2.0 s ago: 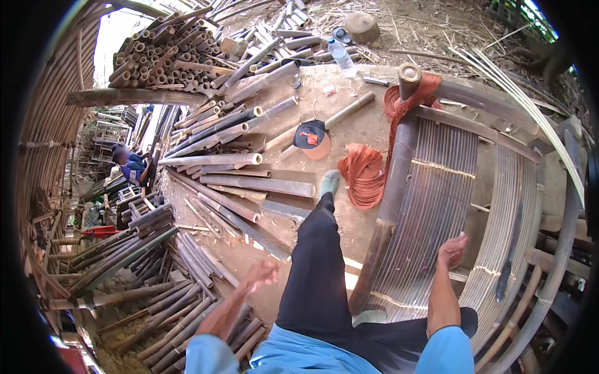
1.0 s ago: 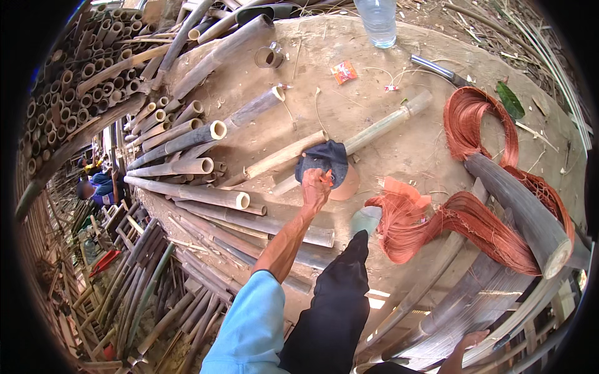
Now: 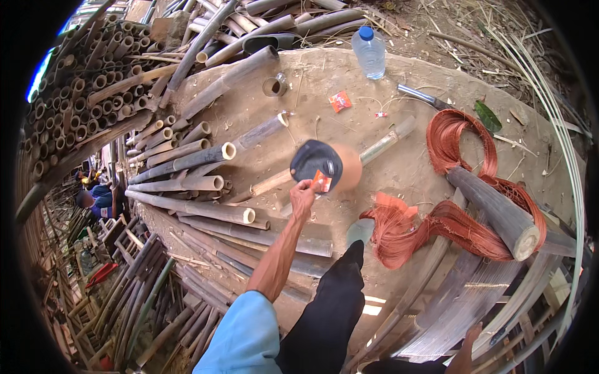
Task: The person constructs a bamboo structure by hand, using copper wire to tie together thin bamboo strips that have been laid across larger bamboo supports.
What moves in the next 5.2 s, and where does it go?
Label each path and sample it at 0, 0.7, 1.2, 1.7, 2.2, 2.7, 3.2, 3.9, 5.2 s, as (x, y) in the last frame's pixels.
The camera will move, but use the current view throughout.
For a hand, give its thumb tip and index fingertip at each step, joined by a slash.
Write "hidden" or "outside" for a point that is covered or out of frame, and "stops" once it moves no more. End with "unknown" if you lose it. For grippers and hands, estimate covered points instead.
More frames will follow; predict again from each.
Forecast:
dark cap with orange brim: (324, 166) (311, 148) stops
left hand: (318, 182)/(315, 186) (295, 332)/(291, 327) (294, 352)/(289, 341) (335, 373)/(330, 365) (318, 373)/(311, 366) outside outside/(303, 367) outside unknown
right hand: (479, 320)/(477, 321) (394, 361)/(404, 349) outside/(382, 367) outside/(408, 369) outside outside outside outside/(409, 367) unknown

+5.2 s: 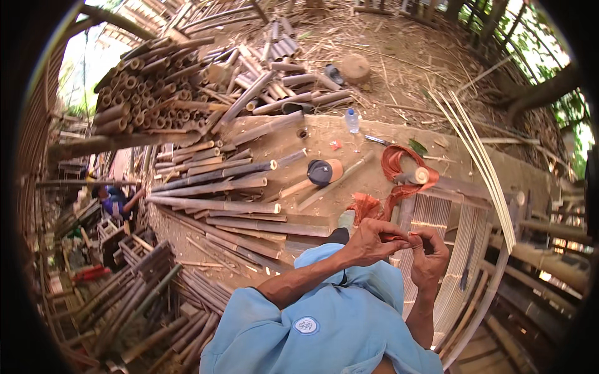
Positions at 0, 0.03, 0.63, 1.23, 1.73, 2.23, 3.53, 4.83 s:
small orange sachet: (398, 239) (396, 238) (379, 231) (396, 243) (386, 240) (373, 238) (387, 235) (424, 233)
left hand: (401, 247)/(404, 240) (400, 246)/(402, 239) (380, 237)/(385, 227) (382, 246)/(386, 239) (377, 241)/(383, 239) (372, 242)/(379, 236) (383, 234)/(390, 222) (393, 223)/(400, 210)
right hand: (410, 236)/(413, 236) (411, 234)/(414, 234) (400, 262)/(408, 249) (400, 252)/(403, 246) (397, 253)/(398, 247) (387, 246)/(387, 240) (396, 244)/(401, 241) outside

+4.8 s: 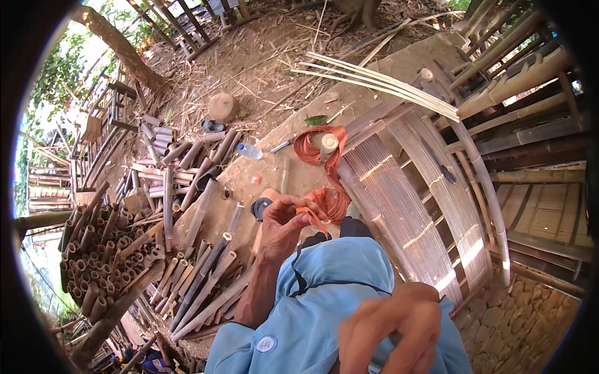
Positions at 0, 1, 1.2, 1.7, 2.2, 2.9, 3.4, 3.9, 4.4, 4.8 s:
small orange sachet: (312, 217) (356, 186) (361, 175) (358, 164) stops
left hand: (306, 219)/(304, 203) (340, 196)/(340, 190) (346, 186)/(346, 180) (340, 173)/(333, 171) (324, 248)/(315, 247) (374, 213)/(374, 199) (370, 211)/(367, 211) (374, 228)/(369, 234) (353, 174)/(351, 167) (423, 200)/(425, 201)
right hand: outside (371, 260)/(374, 258) (384, 264)/(384, 264) (391, 272)/(392, 275) (381, 282)/(378, 291) (440, 307)/(436, 310) (436, 234)/(435, 236) (430, 235)/(429, 240) (431, 235)/(430, 239) (429, 227)/(427, 223)

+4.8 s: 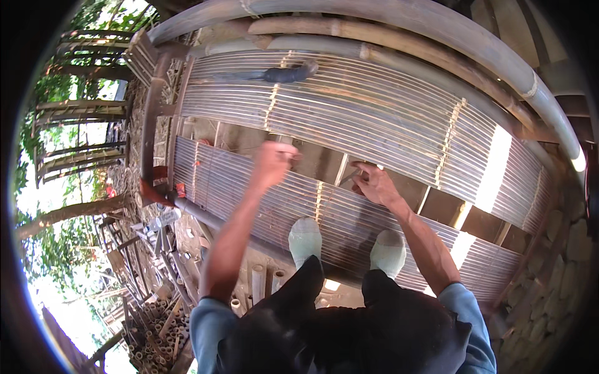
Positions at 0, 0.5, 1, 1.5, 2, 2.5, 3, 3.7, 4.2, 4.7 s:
thin copper wire strand: hidden (348, 168) (327, 171) (306, 187) (323, 184) (336, 181) (305, 214) (350, 231) (322, 199) (338, 198)
left hand: (286, 154)/(294, 150) (327, 162)/(332, 153) (286, 176)/(292, 161) (151, 271)/(152, 270) (172, 317)/(165, 313) (321, 189)/(315, 187) (276, 229)/(280, 238) (333, 251)/(329, 273) (278, 210)/(292, 234) (325, 212)/(323, 199)
right hand: (356, 178)/(353, 171) (364, 176)/(360, 175) (381, 171)/(377, 169) (396, 138)/(392, 138) (367, 182)/(370, 174) (354, 183)/(358, 168) (350, 185)/(349, 180) (341, 196)/(353, 182) (347, 186)/(349, 181) (346, 192)/(347, 187)

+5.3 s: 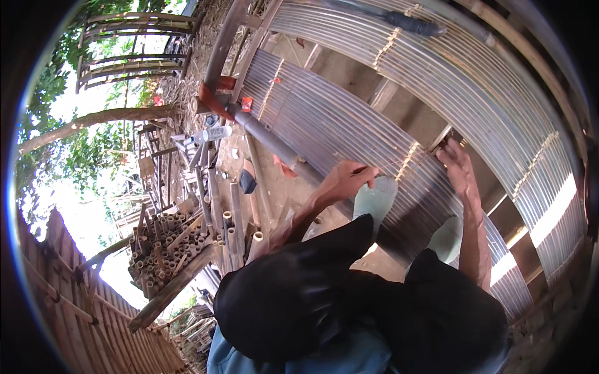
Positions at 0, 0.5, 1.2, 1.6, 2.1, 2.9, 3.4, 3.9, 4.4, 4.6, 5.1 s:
thin copper wire strand: (402, 160) (404, 167) (386, 184) hidden hidden hidden hidden hidden hidden hidden hidden
thin copper wire strand: hidden hidden hidden hidden (476, 227) (468, 237) (444, 221) (474, 215) (504, 220) (501, 270) (429, 370)
left hand: (375, 172)/(367, 187) (368, 178)/(347, 193) (361, 200)/(350, 207) (332, 187)/(330, 198) (336, 128)/(328, 109) (432, 223)/(405, 240) (403, 162)/(384, 188) (464, 177)/(457, 175) (478, 193)/(474, 190) (477, 185)/(474, 182) (482, 186)/(481, 188)
right hand: (438, 152)/(441, 135) (435, 162)/(436, 162) (395, 183)/(408, 180) (396, 176)/(402, 170) (466, 237)/(474, 243) (457, 228)/(459, 225) (448, 249)/(452, 247) (495, 222)/(502, 205) (508, 276)/(506, 269) outside outside

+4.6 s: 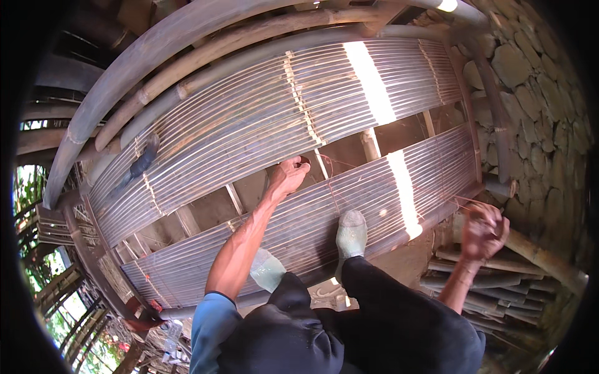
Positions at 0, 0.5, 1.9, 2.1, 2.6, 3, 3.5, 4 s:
thin copper wire strand: (393, 178) (462, 281) (325, 201) (326, 199) (314, 219) (310, 232) (439, 220) (336, 215)
left hand: (306, 166)/(305, 165) (308, 162)/(311, 161) (324, 215)/(324, 221) (328, 224)/(323, 224) (316, 240)/(308, 258) (321, 246)/(313, 256) (193, 140)/(190, 133) (133, 67)/(116, 51)
right hand: (506, 219)/(500, 224) (550, 318)/(547, 313) (344, 164)/(338, 154) (329, 167)/(326, 166) (317, 224)/(320, 207) (311, 226)/(325, 215) (462, 215)/(463, 212) (437, 342)/(434, 346)

